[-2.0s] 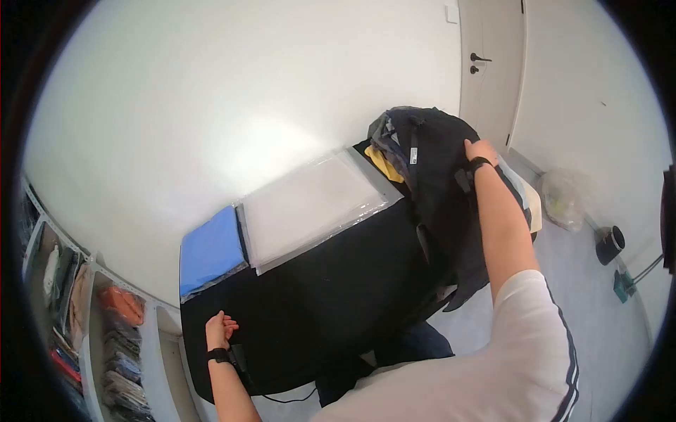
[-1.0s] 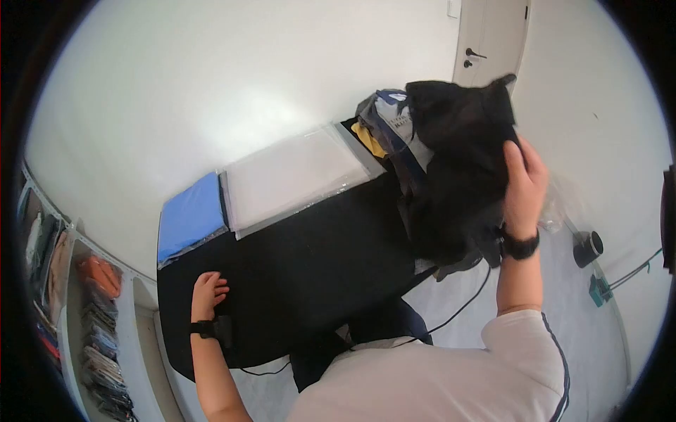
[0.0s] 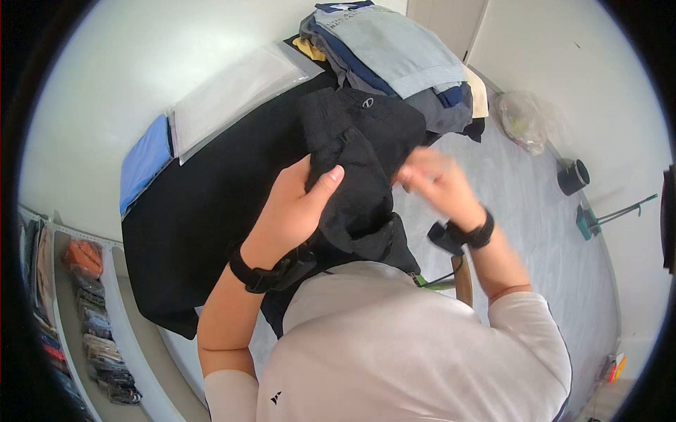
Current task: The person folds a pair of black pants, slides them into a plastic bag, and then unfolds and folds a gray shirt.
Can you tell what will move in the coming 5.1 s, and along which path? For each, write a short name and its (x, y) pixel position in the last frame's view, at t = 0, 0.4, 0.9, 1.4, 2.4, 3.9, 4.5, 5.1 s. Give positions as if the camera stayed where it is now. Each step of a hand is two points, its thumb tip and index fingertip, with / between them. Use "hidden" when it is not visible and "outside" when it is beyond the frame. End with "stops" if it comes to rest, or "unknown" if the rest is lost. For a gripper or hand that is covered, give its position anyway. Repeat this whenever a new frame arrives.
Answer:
black pants: (359, 174) (405, 227) (391, 234) (314, 199) (344, 125) (532, 150) (525, 156) (504, 178)
left hand: (340, 169)/(339, 170) (390, 279)/(364, 271) (411, 288)/(419, 252) (342, 271)/(311, 172) (182, 32)/(214, 16) (518, 33)/(506, 25) (547, 91)/(542, 96) (538, 91)/(531, 93)
right hand: (400, 178)/(397, 176) (395, 117)/(399, 117) (387, 226)/(376, 232) (396, 238)/(386, 241) (492, 78)/(476, 62) (614, 156)/(603, 152) (544, 119)/(553, 102) (522, 117)/(544, 92)

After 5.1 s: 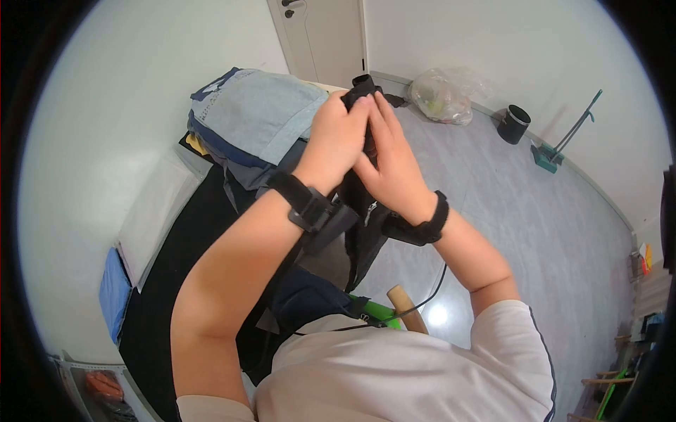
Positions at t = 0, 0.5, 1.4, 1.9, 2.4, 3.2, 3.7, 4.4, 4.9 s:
black pants: (364, 216) (359, 183) (349, 183) (369, 191) (350, 170) (308, 159) (192, 231) (122, 260) (89, 255)
left hand: (368, 99)/(367, 103) (328, 101)/(340, 94) (301, 110)/(309, 101) (348, 136)/(342, 73) (333, 126)/(327, 115) (244, 114)/(247, 97) unknown
right hand: (357, 142)/(369, 98) (415, 133)/(408, 104) (413, 133)/(427, 121) (377, 125)/(384, 94) (413, 149)/(405, 120) (420, 209)/(424, 201) (395, 207)/(397, 198) (317, 119)/(304, 111) (220, 48)/(207, 47)

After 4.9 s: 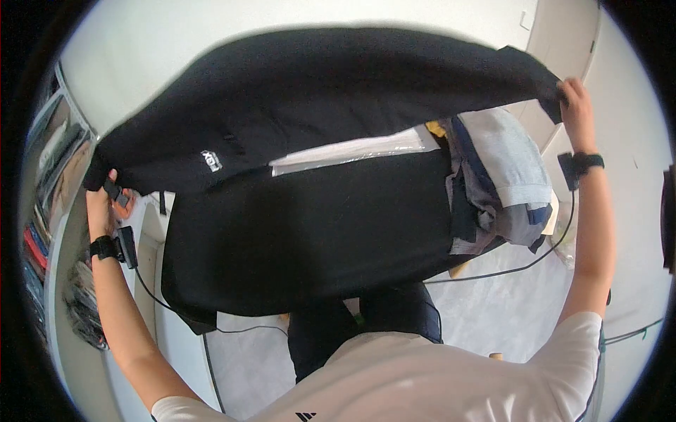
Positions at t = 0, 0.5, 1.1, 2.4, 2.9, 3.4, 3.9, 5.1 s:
black pants: (322, 90) (331, 205) (359, 196) (311, 221) (345, 217) (354, 206) (360, 211) (361, 216)
left hand: (113, 172)/(116, 166) (172, 249)/(177, 243) (306, 260)/(313, 240) (292, 276)/(287, 262) (296, 287)/(298, 264) (300, 294)/(306, 276) (302, 298)/(306, 277) (328, 289)/(342, 275)
right hand: (561, 99)/(557, 89) (510, 182)/(497, 172) (474, 182)/(466, 188) (401, 219)/(402, 232) (455, 195)/(447, 209) (503, 162)/(503, 167) (524, 156)/(524, 161) (520, 151)/(524, 152)

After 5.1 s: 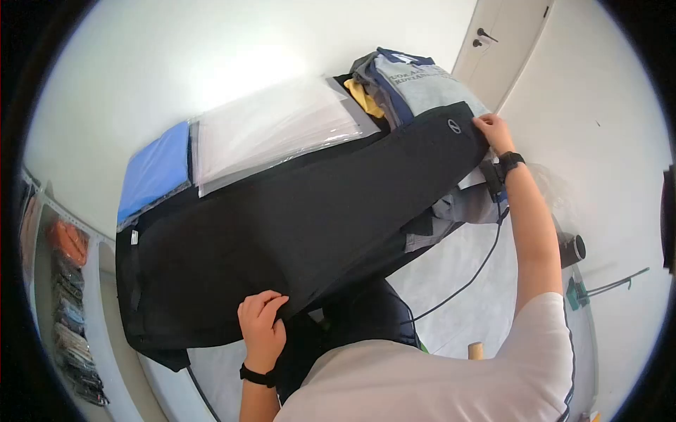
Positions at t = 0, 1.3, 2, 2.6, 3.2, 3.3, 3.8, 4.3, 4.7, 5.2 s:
black pants: (296, 227) (239, 255) (245, 255) (246, 252) (236, 241) (239, 234) (252, 228) (274, 212) (292, 208) (292, 208)
left hand: (275, 317)/(285, 302) (255, 321)/(244, 291) (201, 258)/(188, 233) (226, 326)/(230, 287) (216, 300)/(213, 292) (214, 290)/(212, 286) (238, 272)/(230, 259) (254, 268)/(249, 244) (264, 270)/(250, 240) (263, 271)/(249, 242)
right hand: (475, 120)/(479, 121) (311, 288)/(281, 275) (317, 292)/(284, 280) (313, 290)/(284, 276) (314, 263)/(311, 252) (315, 254)/(316, 244) (308, 237)/(319, 233) (353, 222)/(365, 222) (477, 140)/(489, 139) (462, 110)/(456, 97)

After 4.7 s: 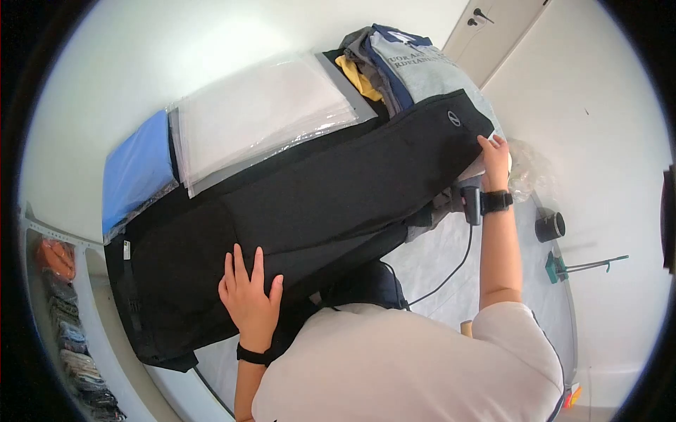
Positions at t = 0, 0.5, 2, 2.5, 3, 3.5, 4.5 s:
black pants: (296, 211) (296, 211) (301, 213) (292, 212) (267, 227) (255, 233) (256, 231)
right hand: (477, 138)/(487, 135) (463, 104)/(458, 91) (472, 124)/(486, 128) (470, 110)/(456, 107) (365, 225)/(340, 200) (360, 220)/(342, 191) (418, 179)/(414, 176)

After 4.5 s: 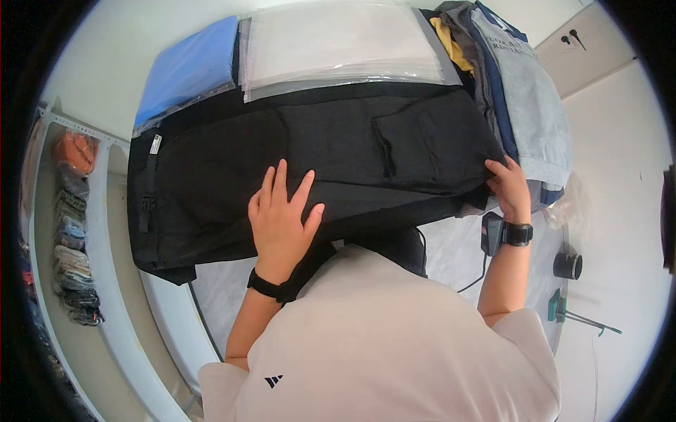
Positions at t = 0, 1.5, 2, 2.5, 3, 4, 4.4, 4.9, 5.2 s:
black pants: (312, 153) (235, 179) (230, 189) (235, 184) (293, 155) (293, 166) (303, 169) stops
left hand: (315, 206)/(309, 172) (236, 209)/(227, 192) (152, 273)/(144, 268) (138, 230)/(140, 221) (320, 247)/(326, 183) (247, 231)/(253, 195) (250, 245)/(278, 210) (278, 201)/(290, 133) (278, 201)/(290, 134)
right hand: (490, 160)/(486, 156) (273, 219)/(252, 190) (277, 222)/(248, 198) (264, 235)/(250, 202) (274, 233)/(267, 201) (358, 168)/(357, 144) (378, 183)/(381, 177) (371, 131)/(374, 142) (354, 144)/(351, 141)

